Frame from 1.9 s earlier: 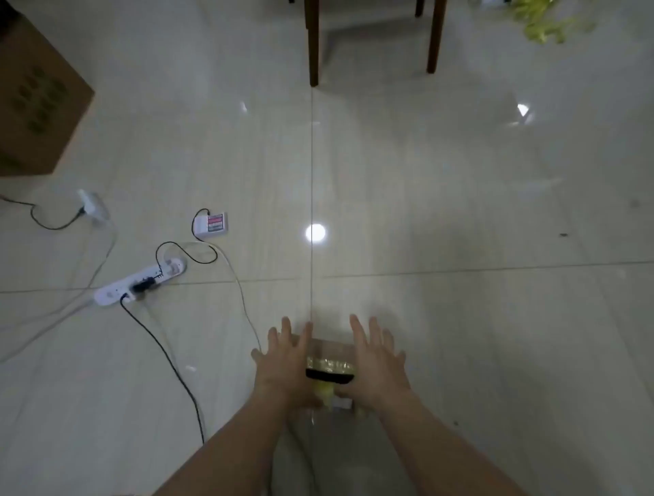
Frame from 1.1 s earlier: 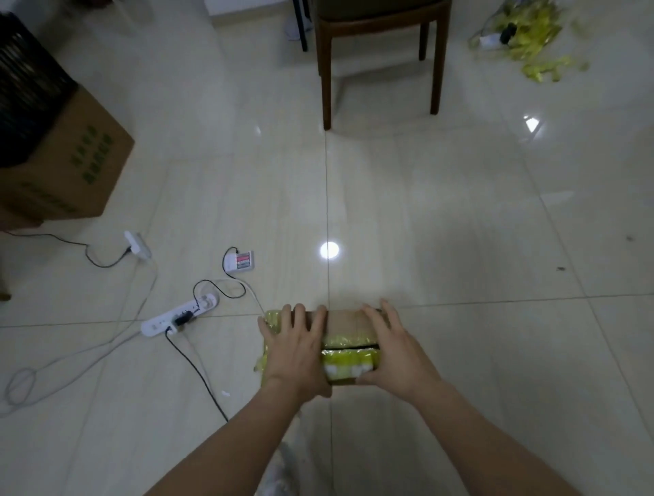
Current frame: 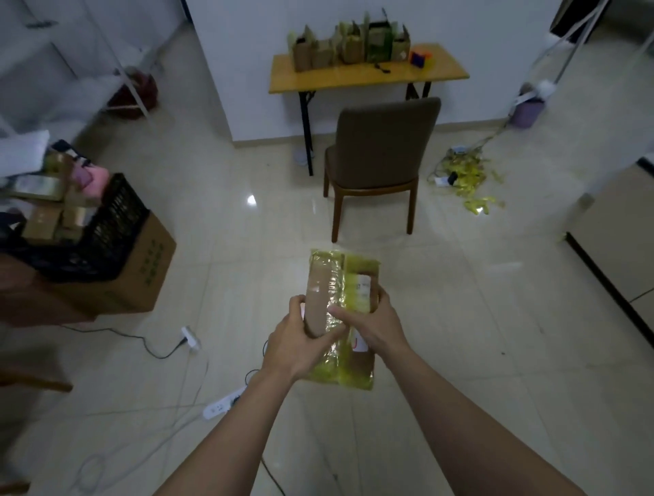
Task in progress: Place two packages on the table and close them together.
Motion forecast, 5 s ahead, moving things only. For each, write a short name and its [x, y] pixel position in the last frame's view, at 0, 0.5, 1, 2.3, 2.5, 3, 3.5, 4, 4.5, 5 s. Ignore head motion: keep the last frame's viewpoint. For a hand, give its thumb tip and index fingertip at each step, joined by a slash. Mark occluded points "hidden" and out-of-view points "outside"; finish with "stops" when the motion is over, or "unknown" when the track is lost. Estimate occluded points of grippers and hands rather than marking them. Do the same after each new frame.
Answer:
cardboard box with yellow tape and white label: [341, 318] [330, 250] [357, 165] [281, 50] [280, 45] [275, 27] [272, 20] [288, 11] [311, 4] [325, 8]
left hand: [347, 324]/[313, 300] [339, 268]/[276, 210] [356, 186]/[315, 138] [281, 56]/[257, 35] [281, 53]/[258, 32] [277, 36]/[262, 19] [274, 29]/[264, 16] [287, 21]/[280, 5] [308, 7]/outside [324, 2]/[324, 3]
right hand: [328, 308]/[363, 285] [322, 244]/[356, 201] [351, 155]/[366, 134] [278, 54]/[294, 40] [277, 47]/[292, 34] [274, 27]/[291, 20] [271, 20]/[290, 16] [286, 10]/[305, 10] [311, 7]/[332, 6] [326, 11]/[345, 10]

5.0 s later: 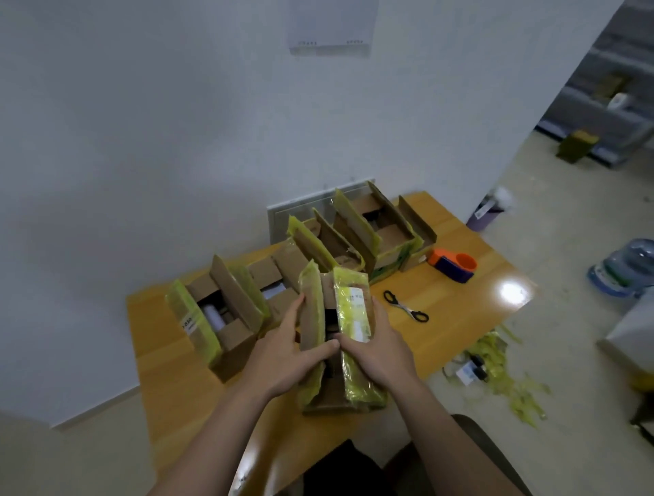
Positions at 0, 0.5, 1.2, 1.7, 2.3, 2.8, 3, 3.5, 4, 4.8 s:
cardboard box with yellow tape and white label: [339, 340] [367, 319] [393, 315] [389, 314] [402, 331] [401, 329] [401, 331] [400, 329] [398, 325] [422, 322]
left hand: [341, 340]/[305, 287] [367, 310]/[320, 285] [367, 283]/[357, 286] [360, 284]/[351, 285] [365, 291]/[350, 286] [364, 298]/[363, 286] [364, 303]/[360, 285] [379, 303]/[370, 288] [390, 299]/[369, 282] [444, 318]/[405, 279]
right hand: [333, 332]/[371, 292] [362, 315]/[366, 277] [398, 305]/[377, 275] [395, 309]/[382, 280] [417, 311]/[401, 292] [411, 314]/[392, 288] [413, 313]/[406, 299] [402, 327]/[387, 288] [399, 302]/[387, 272] [459, 277]/[465, 268]

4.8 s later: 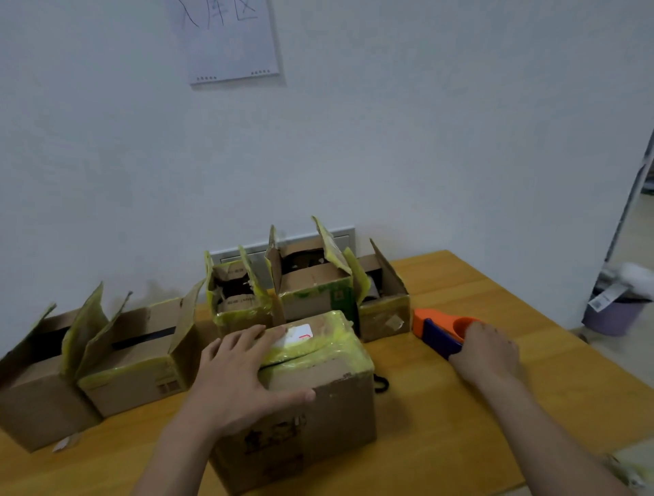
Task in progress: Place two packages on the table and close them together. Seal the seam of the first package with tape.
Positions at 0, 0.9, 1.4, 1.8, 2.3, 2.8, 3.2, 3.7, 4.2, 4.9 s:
cardboard box with yellow tape and white label: [294, 401] [296, 407] [296, 408] [296, 408] [296, 408] [296, 408] [296, 408] [298, 407] [297, 410] [241, 433]
blue and orange tape dispenser: [452, 335] [399, 299] [300, 308] [287, 323] [281, 331] [316, 329] [322, 326] [316, 331] [314, 333] [266, 346]
left hand: [311, 388]/[286, 319] [307, 371]/[289, 326] [203, 301]/[231, 313] [210, 324]/[228, 324] [208, 345]/[215, 350] [198, 361]/[201, 369] [213, 362]/[211, 370] [213, 363]/[209, 327] [259, 433]/[246, 329] [216, 441]/[205, 336]
right hand: [453, 354]/[466, 338] [427, 261]/[414, 291] [307, 266]/[299, 290] [297, 287]/[284, 301] [287, 289]/[270, 313] [315, 288]/[308, 305] [319, 285]/[312, 307] [308, 287]/[305, 313] [310, 289]/[303, 307] [272, 302]/[254, 319]

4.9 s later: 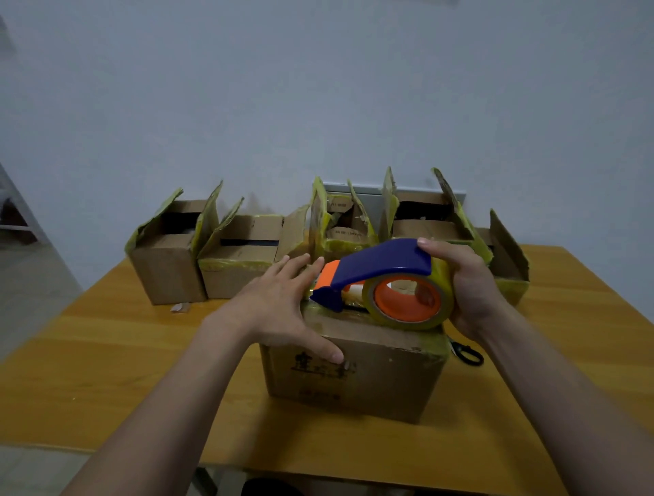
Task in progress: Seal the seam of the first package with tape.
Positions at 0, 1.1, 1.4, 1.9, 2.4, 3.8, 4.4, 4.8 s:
cardboard box with yellow tape and white label: [353, 353] [356, 349] [353, 346] [350, 344] stops
blue and orange tape dispenser: [388, 282] [447, 281] [462, 292] [473, 296] [505, 297] [545, 319] [535, 344] [516, 298]
left hand: [340, 351]/[324, 255] [374, 356]/[344, 271] [393, 359]/[356, 268] [411, 360]/[381, 278] [448, 367]/[419, 279] [455, 351]/[438, 280] [453, 349]/[438, 279] [474, 364]/[455, 294]
right hand: [419, 239]/[398, 251] [467, 226]/[448, 253] [468, 235]/[461, 271] [478, 251]/[474, 277] [508, 247]/[504, 276] [550, 274]/[535, 293] [507, 315]/[532, 334] [513, 260]/[527, 299]

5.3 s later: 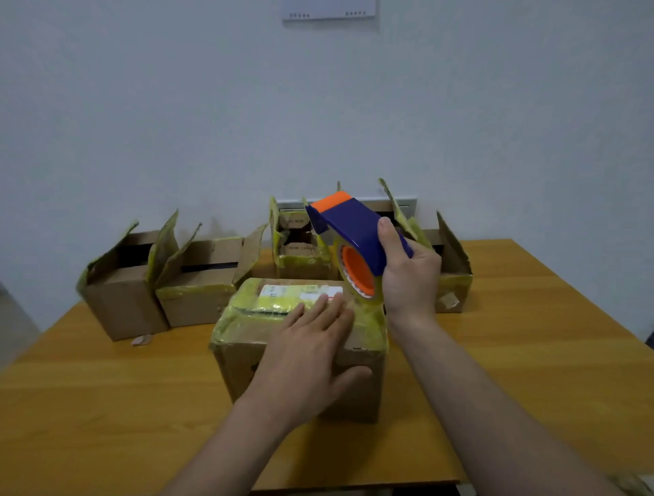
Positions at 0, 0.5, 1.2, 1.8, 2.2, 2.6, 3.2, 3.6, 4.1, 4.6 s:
cardboard box with yellow tape and white label: [301, 348] [300, 347] [299, 347] [301, 346] [298, 343] [298, 340] [296, 344] [301, 341] [305, 342] [347, 360]
blue and orange tape dispenser: [356, 245] [348, 258] [341, 261] [339, 260] [340, 259] [342, 259] [341, 259] [362, 252] [392, 251] [367, 269]
left hand: [378, 361]/[360, 290] [349, 359]/[333, 292] [311, 352]/[290, 296] [248, 291]/[239, 330] [247, 288]/[240, 322] [307, 329]/[298, 295] [360, 355]/[335, 304] [401, 363]/[366, 319] [401, 352]/[394, 321] [372, 392]/[375, 374]
right hand: [385, 223]/[366, 237] [376, 236]/[357, 250] [368, 235]/[352, 253] [365, 236]/[351, 244] [367, 235]/[355, 243] [370, 236]/[354, 247] [371, 237]/[354, 250] [399, 234]/[372, 246] [433, 231]/[410, 234] [397, 232]/[376, 245]

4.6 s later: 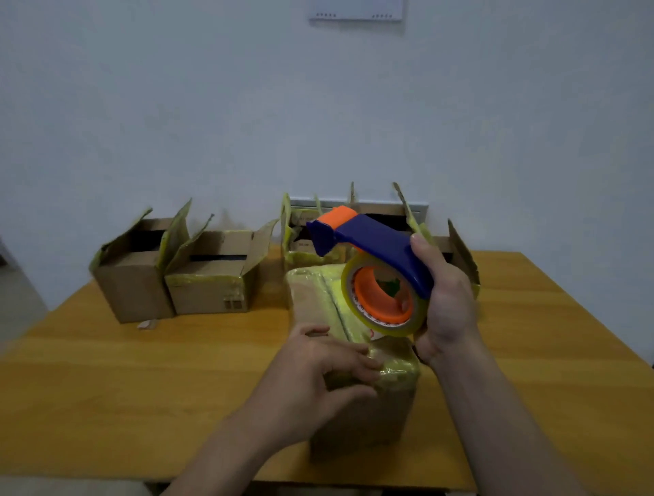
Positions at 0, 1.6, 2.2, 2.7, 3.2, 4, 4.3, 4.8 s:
cardboard box with yellow tape and white label: [353, 358] [332, 340] [332, 340] [332, 340] [332, 340] [336, 336] stops
blue and orange tape dispenser: [378, 270] [378, 269] [403, 299] [416, 314] [417, 320] [414, 321] [425, 326] [461, 331]
left hand: [375, 392]/[378, 375] [294, 253]/[325, 248] [281, 294]/[282, 293] [286, 323]/[286, 323] [295, 324]/[291, 328] [330, 315]/[338, 287] [329, 319]/[336, 289] [333, 308]/[343, 285]
right hand: [411, 235]/[389, 247] [407, 234]/[382, 248] [413, 255]/[411, 288] [414, 265]/[410, 292] [400, 275]/[404, 298] [401, 280]/[404, 299] [420, 284]/[421, 315] [452, 287]/[455, 318]

